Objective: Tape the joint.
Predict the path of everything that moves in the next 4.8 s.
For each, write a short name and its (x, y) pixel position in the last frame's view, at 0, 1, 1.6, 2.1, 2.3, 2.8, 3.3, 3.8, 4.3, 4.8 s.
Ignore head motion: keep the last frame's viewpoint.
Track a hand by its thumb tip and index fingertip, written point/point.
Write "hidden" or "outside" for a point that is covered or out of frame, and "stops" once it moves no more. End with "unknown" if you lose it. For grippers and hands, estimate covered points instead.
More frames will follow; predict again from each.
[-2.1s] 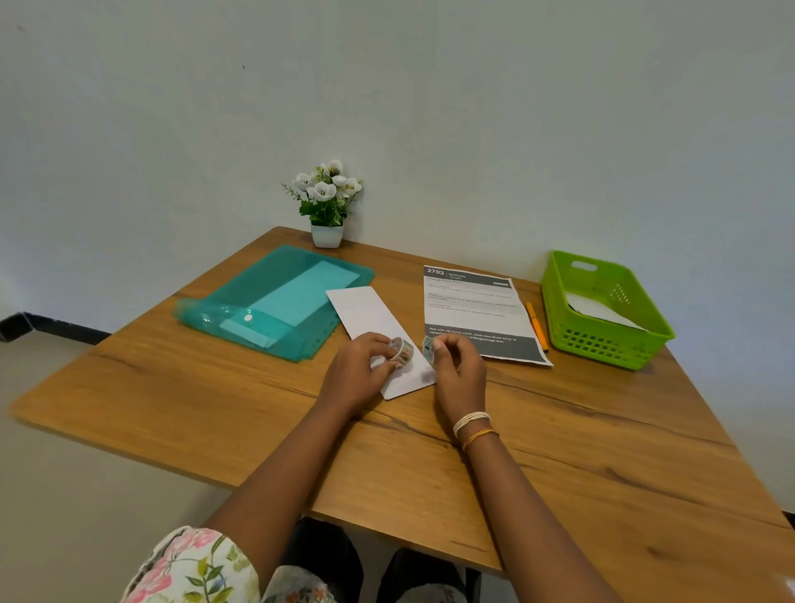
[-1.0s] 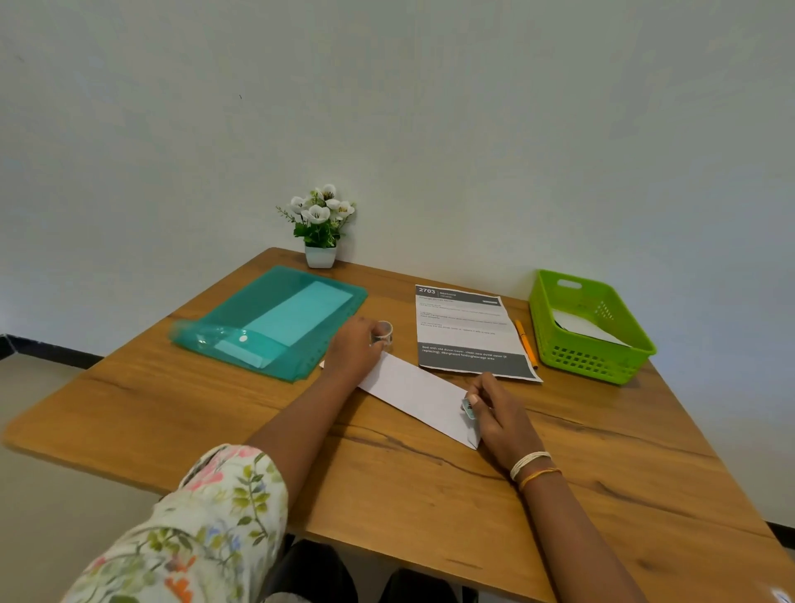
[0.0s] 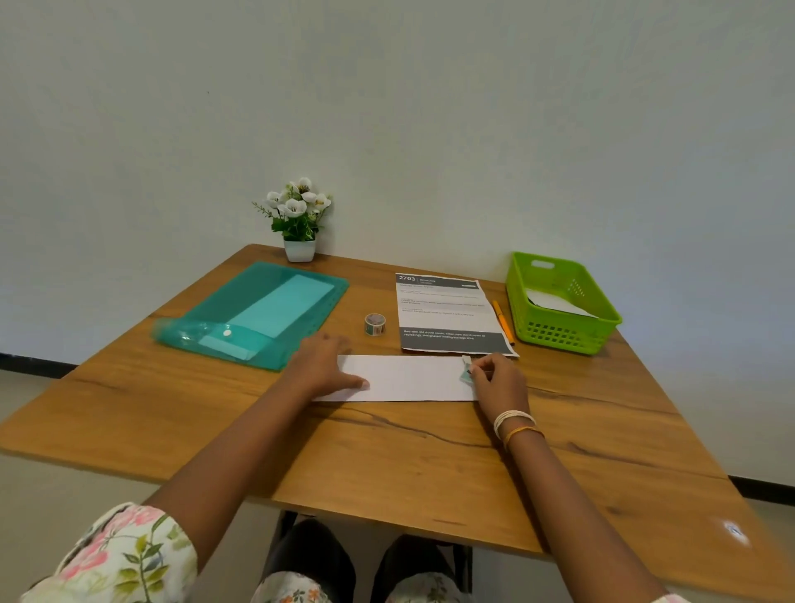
white envelope: (391, 378) (416, 372) (423, 386) stops
small teal piece of tape: (467, 370) (522, 364) (500, 379) (486, 369) (485, 372) (479, 369) (480, 367) (477, 367) (480, 372) (480, 373)
left hand: (368, 380)/(352, 343) (351, 381)/(373, 377) (386, 396)/(382, 381) stops
right hand: (474, 366)/(472, 368) (514, 363)/(510, 363) (509, 371)/(507, 380) (495, 363)/(494, 361) (494, 361)/(490, 365) (483, 367)/(483, 366) (481, 365)/(480, 365) (475, 368)/(478, 362) (478, 376)/(474, 364) (486, 378)/(477, 353)

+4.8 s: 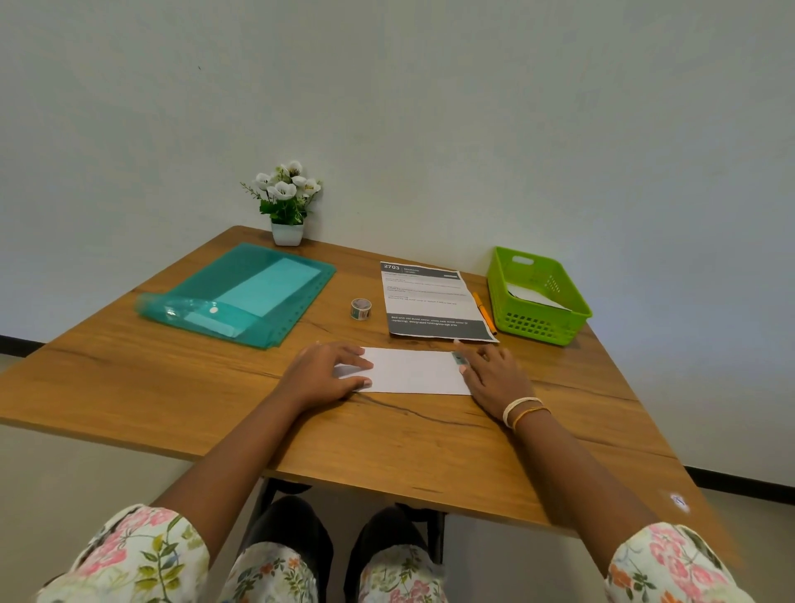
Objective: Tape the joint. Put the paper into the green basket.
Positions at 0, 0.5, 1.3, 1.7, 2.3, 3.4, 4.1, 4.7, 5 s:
white envelope: (406, 370) (406, 369) (407, 373) (407, 372) (408, 373) (427, 382) (528, 292) (536, 286) (528, 290)
small teal piece of tape: (460, 358) (458, 355) (460, 349) (460, 349) (460, 349) (466, 321) hidden hidden hidden
left hand: (372, 377)/(372, 360) (372, 376)/(372, 359) (393, 389)/(379, 352) (393, 387)/(379, 351) (402, 393)/(371, 358) (422, 395)/(405, 366) (518, 304)/(496, 299) (529, 297)/(522, 290) (505, 300)/(510, 289)
right hand: (465, 363)/(458, 339) (466, 365)/(466, 346) (459, 359)/(459, 343) (460, 357)/(453, 343) (469, 373)/(470, 363) (463, 365)/(476, 367) (536, 322)/(535, 313) (544, 287)/(559, 290) (543, 288)/(555, 301)

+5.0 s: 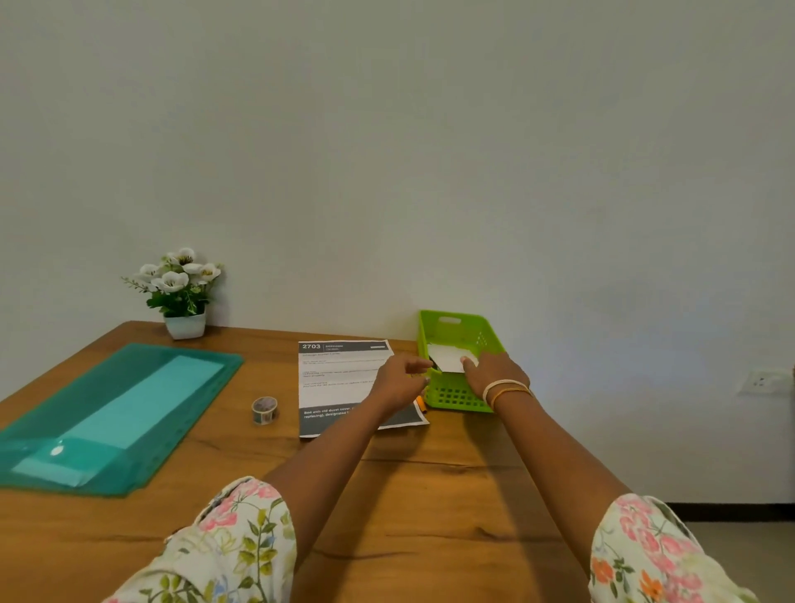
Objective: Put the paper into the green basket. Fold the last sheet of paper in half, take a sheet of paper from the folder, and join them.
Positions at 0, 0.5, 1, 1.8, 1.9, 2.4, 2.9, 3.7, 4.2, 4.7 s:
printed sheet with dark bands: (349, 384) (349, 384) (352, 387) (332, 426) (321, 440) (323, 496) (325, 485) (333, 492) (336, 489) (339, 486)
left hand: (425, 377)/(430, 363) (299, 440)/(312, 431) (255, 457)/(264, 441) (239, 455)/(249, 450) (212, 449)/(226, 445) (216, 477)/(216, 451) (215, 482)/(223, 451) (280, 519)/(281, 478) (277, 478)/(280, 465) (230, 455)/(249, 466)
right hand: (465, 355)/(482, 365) (333, 447)/(346, 415) (334, 428)/(331, 419) (408, 487)/(399, 478) (414, 497)/(404, 491) (440, 516)/(411, 513) (264, 523)/(261, 491) (329, 476)/(324, 459) (322, 491)/(322, 476) (319, 499)/(323, 476)

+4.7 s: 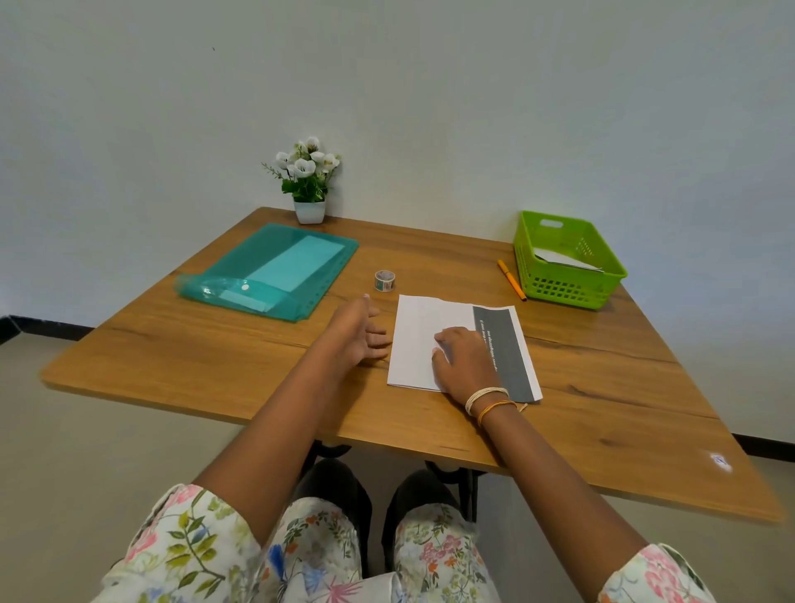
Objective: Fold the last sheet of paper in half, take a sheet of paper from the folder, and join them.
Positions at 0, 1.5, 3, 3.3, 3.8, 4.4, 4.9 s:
printed sheet with dark bands: (447, 343) (450, 346) (453, 355) (448, 355) (446, 353) (486, 324) (489, 322)
left hand: (370, 301)/(380, 315) (419, 345)/(417, 319) (440, 354)/(439, 328) (431, 352)/(429, 323) (409, 348)/(403, 319) (404, 346)/(397, 317) (303, 315)/(278, 284)
right hand: (436, 344)/(437, 331) (435, 344)/(458, 322) (474, 340)/(453, 328) (442, 351)/(445, 325) (484, 356)/(495, 331) (470, 336)/(475, 315) (364, 331)/(365, 312)

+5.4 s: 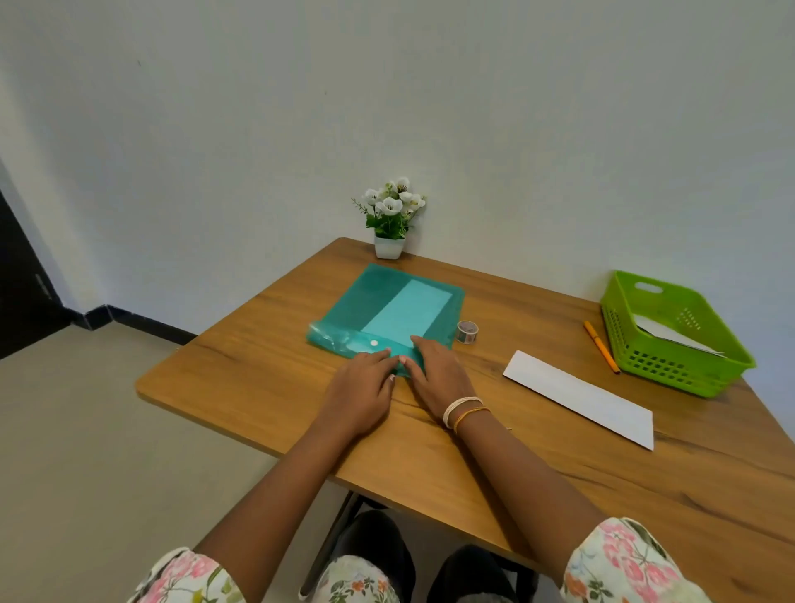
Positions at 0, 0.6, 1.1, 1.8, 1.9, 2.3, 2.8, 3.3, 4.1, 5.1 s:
teal plastic folder: (393, 318) (391, 322) (391, 321) (394, 322) (393, 322) (393, 322) (390, 323) (391, 321) (356, 313) (341, 302)
white envelope with yellow flap strip: (404, 317) (400, 314) (400, 311) (401, 312) (401, 312) (397, 320) (436, 299) (479, 267) (464, 290) (433, 335)
left hand: (393, 372)/(398, 349) (358, 345)/(358, 342) (361, 369)/(337, 339) (358, 365)/(342, 334) (358, 363)/(342, 332) (360, 364)/(346, 339) (355, 340)/(352, 352) (408, 376)/(413, 352) (383, 358)/(338, 332) (419, 374)/(425, 356)
right hand: (406, 355)/(413, 337) (407, 390)/(400, 378) (411, 373)/(415, 372) (409, 357)/(408, 358) (409, 353)/(411, 355) (401, 360)/(405, 360) (484, 265)/(484, 261) (555, 235)/(572, 205) (523, 312)/(517, 293) (449, 393)/(444, 396)

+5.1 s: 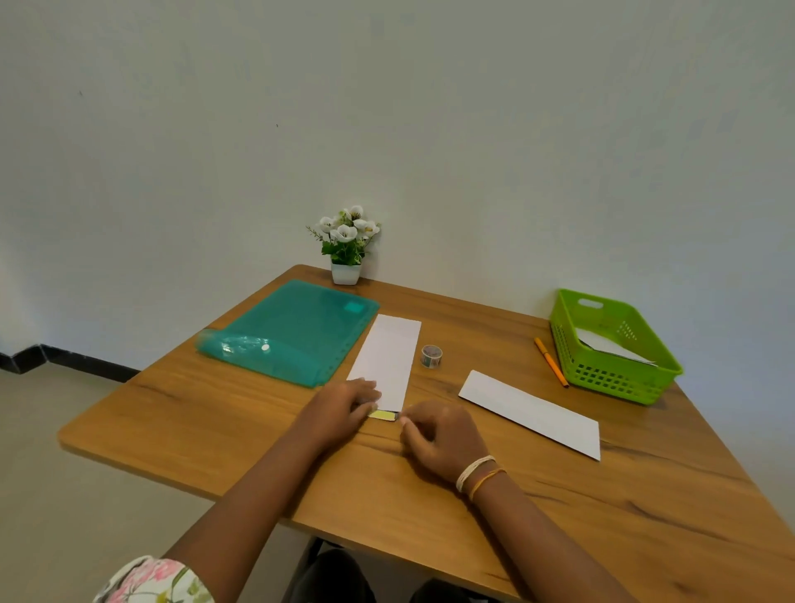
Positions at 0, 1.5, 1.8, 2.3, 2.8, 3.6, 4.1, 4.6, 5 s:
printed sheet with dark bands: (530, 412) (484, 428) (460, 454) (440, 453) (438, 439) (421, 396) (421, 393) (416, 390) (412, 392)
white envelope with yellow flap strip: (386, 361) (396, 356) stops
left hand: (375, 401)/(382, 382) (412, 387)/(408, 382) (406, 392)/(404, 387) (410, 392)/(409, 385) (399, 382)/(398, 374) stops
right hand: (404, 418)/(401, 422) (474, 394)/(479, 395) (441, 413)/(451, 406) (415, 405)/(458, 388) (438, 405)/(448, 412) (436, 423)/(443, 418) (424, 402)/(435, 383) (424, 392)/(435, 389) (422, 389)/(443, 369)

